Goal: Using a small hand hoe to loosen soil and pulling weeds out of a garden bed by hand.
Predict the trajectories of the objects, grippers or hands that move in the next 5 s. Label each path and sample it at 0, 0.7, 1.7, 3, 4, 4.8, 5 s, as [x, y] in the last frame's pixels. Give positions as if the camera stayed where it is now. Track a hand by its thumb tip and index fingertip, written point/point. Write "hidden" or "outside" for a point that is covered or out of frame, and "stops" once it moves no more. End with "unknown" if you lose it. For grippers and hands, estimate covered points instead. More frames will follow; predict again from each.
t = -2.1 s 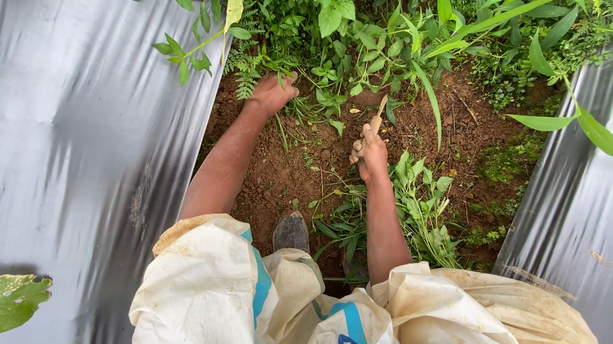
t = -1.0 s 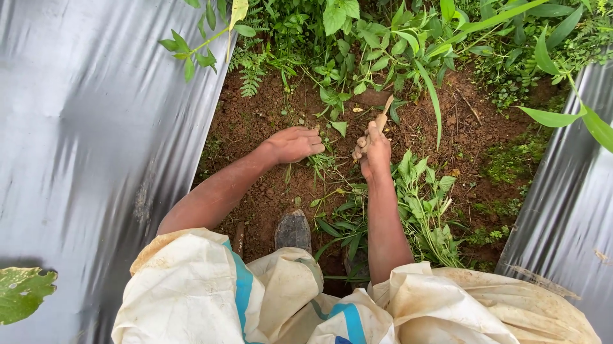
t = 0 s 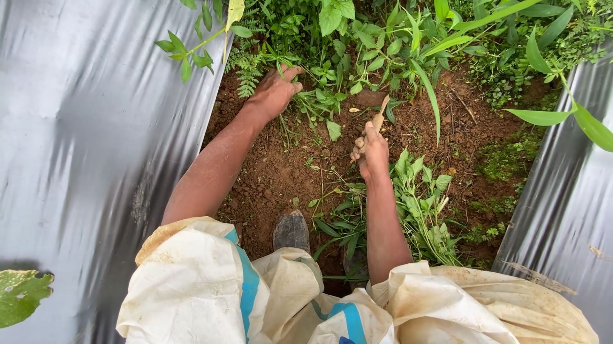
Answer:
small hand hoe with wooden handle: [379, 116] [387, 111] [417, 118] [509, 133] [419, 132] [447, 116] [438, 113]
long-bladed grass weed: [419, 59] [419, 59] [419, 59] [419, 59] [419, 59] [419, 59] [394, 2]
bunch of small green weeds: [308, 103] [356, 168] [384, 194] hidden hidden hidden hidden
left hand: [295, 90]/[297, 81] [334, 168]/[345, 162] [354, 214]/[382, 197] [336, 119]/[329, 103] [419, 99]/[412, 93] [409, 93]/[419, 74] [407, 95]/[425, 73]
right hand: [370, 123]/[365, 133] [381, 118]/[376, 129] [408, 137]/[414, 143] [495, 120]/[476, 117] [418, 122]/[408, 130] [436, 108]/[423, 113] [432, 106]/[419, 111]

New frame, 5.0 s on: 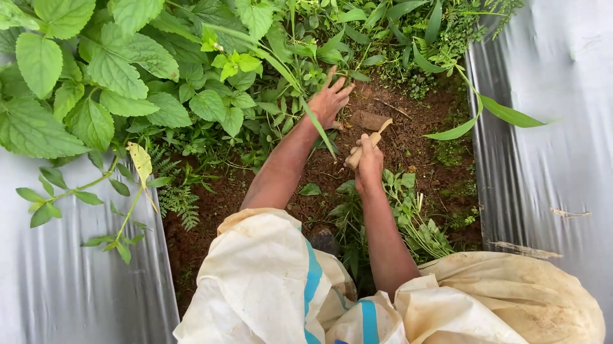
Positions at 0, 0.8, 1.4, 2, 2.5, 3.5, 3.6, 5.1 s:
small hand hoe with wooden handle: [376, 136] [393, 127] [392, 141] [357, 135] [353, 138] [350, 144] [357, 141] [397, 133]
long-bladed grass weed: [287, 75] [239, 126] [241, 122] [241, 123] [237, 126] [241, 126] [241, 128] [268, 120]
left hand: [343, 124]/[348, 96] [292, 122]/[306, 108] [294, 118]/[299, 117] [299, 124]/[304, 121] [300, 121]/[306, 111] [293, 123]/[307, 104] [294, 124]/[306, 105] [356, 110]/[331, 91]
right hand: [367, 133]/[359, 140] [381, 126]/[369, 132] [377, 131]/[365, 135] [354, 135]/[348, 142] [348, 140]/[340, 146] [341, 143]/[333, 151] [351, 139]/[341, 146] [390, 130]/[376, 135]

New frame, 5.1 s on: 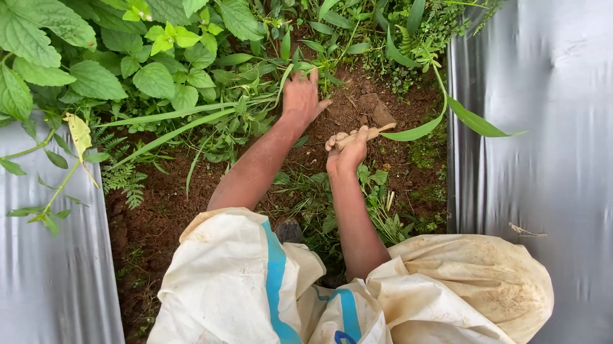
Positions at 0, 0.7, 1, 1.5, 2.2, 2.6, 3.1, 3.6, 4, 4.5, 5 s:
small hand hoe with wooden handle: [374, 132] [374, 131] [370, 132] [382, 121] [348, 108] [346, 112] [355, 111] [376, 117] [370, 118] [386, 108] [404, 102]
long-bladed grass weed: [239, 106] [240, 123] [242, 110] [246, 112] [242, 136] [236, 139] [233, 142] [238, 143] [241, 148] [239, 134] [239, 134]
creeping weed stem with lance-shaped leaves: [347, 46] [347, 46] [347, 46] [347, 46] [347, 46] [347, 46] [328, 64] [314, 63] [326, 83] [326, 132] [376, 123]
left hand: [334, 104]/[309, 81] [315, 106]/[309, 78] [323, 112]/[315, 77] [307, 108]/[310, 81] [305, 113]/[305, 96] [309, 108]/[307, 110] [308, 109]/[306, 112] [310, 118]/[306, 120] [311, 139]/[306, 135] [333, 213]/[329, 200] [349, 179]/[339, 149]
right hand: [368, 128]/[354, 132] [364, 128]/[351, 132] [362, 128]/[348, 133] [374, 120]/[358, 125] [351, 107]/[339, 116] [347, 108]/[336, 117] [346, 112]/[336, 122] [355, 113]/[343, 120] [357, 115]/[346, 123] [377, 110]/[366, 118] [394, 105]/[380, 113]

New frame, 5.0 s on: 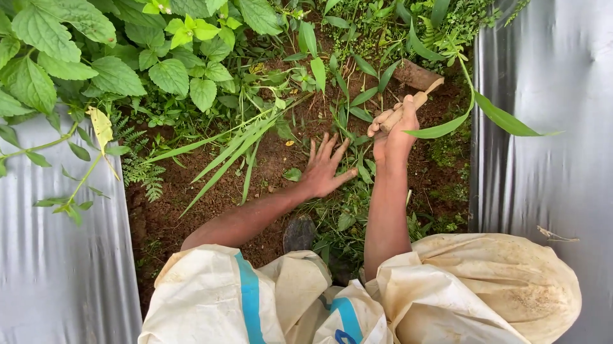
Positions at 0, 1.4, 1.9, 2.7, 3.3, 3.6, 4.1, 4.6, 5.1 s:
small hand hoe with wooden handle: [420, 97] [385, 98] [375, 101] [385, 102] [369, 89] [381, 89] [383, 103] [363, 105] [375, 101]
long-bladed grass weed: [257, 127] [257, 127] [257, 127] [257, 127] [257, 127] [257, 127] [257, 127] [235, 146] [238, 146]
left hand: [361, 177]/[352, 147] [321, 94]/[335, 85] [334, 104]/[324, 85] [319, 93]/[316, 98] [320, 96]/[316, 101] [312, 105]/[308, 110] [303, 120]/[298, 107] [299, 124]/[297, 113] [300, 128]/[300, 114]
right hand: [409, 101]/[394, 110] [373, 103]/[364, 115] [365, 106]/[357, 118] [366, 104]/[356, 112] [361, 91]/[352, 100] [359, 88]/[352, 95] [362, 105]/[355, 109] [343, 110]/[331, 115] [350, 107]/[338, 108]

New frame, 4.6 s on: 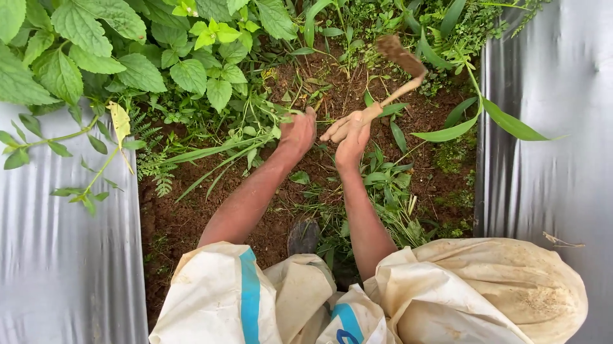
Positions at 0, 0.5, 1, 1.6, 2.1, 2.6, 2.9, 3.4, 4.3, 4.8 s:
small hand hoe with wooden handle: [376, 108] [389, 104] [382, 99] [400, 95] [386, 87] [393, 91] [386, 100] [398, 86] [490, 78] [397, 83]
long-bladed grass weed: [253, 142] [255, 142] [252, 152] [250, 153] [245, 147] [238, 128] [257, 116] [275, 123] [305, 118] [332, 176]
left hand: [309, 126]/[307, 115] [310, 130]/[310, 117] [308, 133]/[306, 127] [307, 135]/[306, 128] [300, 134]/[297, 128] [275, 122]/[270, 137] [281, 110]/[280, 118] [298, 105]/[300, 99] [320, 119]/[324, 100] [363, 186]/[375, 175]
right hand: [356, 112]/[344, 117] [365, 109]/[352, 110] [361, 111]/[349, 119] [372, 104]/[359, 113] [359, 104]/[347, 113] [360, 105]/[348, 111] [371, 108]/[355, 117] [370, 117]/[359, 126] [438, 116]/[422, 124] [379, 102]/[372, 117]

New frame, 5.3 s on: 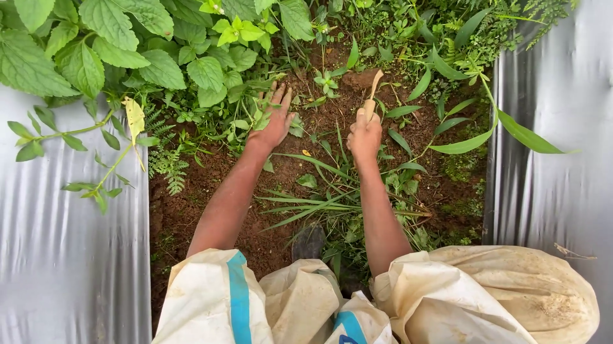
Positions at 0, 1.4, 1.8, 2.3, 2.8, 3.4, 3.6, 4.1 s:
small hand hoe with wooden handle: [370, 103] [390, 94] [358, 116] [351, 122] [339, 129] [333, 127] [359, 115] [471, 102]
small-leaved weed with yellowish stems: [266, 117] [284, 122] [278, 130] [268, 133] [280, 118] [298, 91] [295, 74] [331, 118]
left hand: [306, 128]/[311, 107] [311, 103]/[305, 108] [305, 111]/[302, 113] [301, 122]/[300, 119] [308, 115]/[306, 113] [299, 95]/[303, 94] [290, 79]/[296, 76] [344, 121]/[348, 117]
right hand: [359, 111]/[358, 112] [372, 100]/[363, 100] [350, 119]/[342, 124] [340, 124]/[334, 131] [334, 130]/[326, 136] [327, 132]/[322, 140] [345, 121]/[339, 129] [445, 110]/[425, 115]

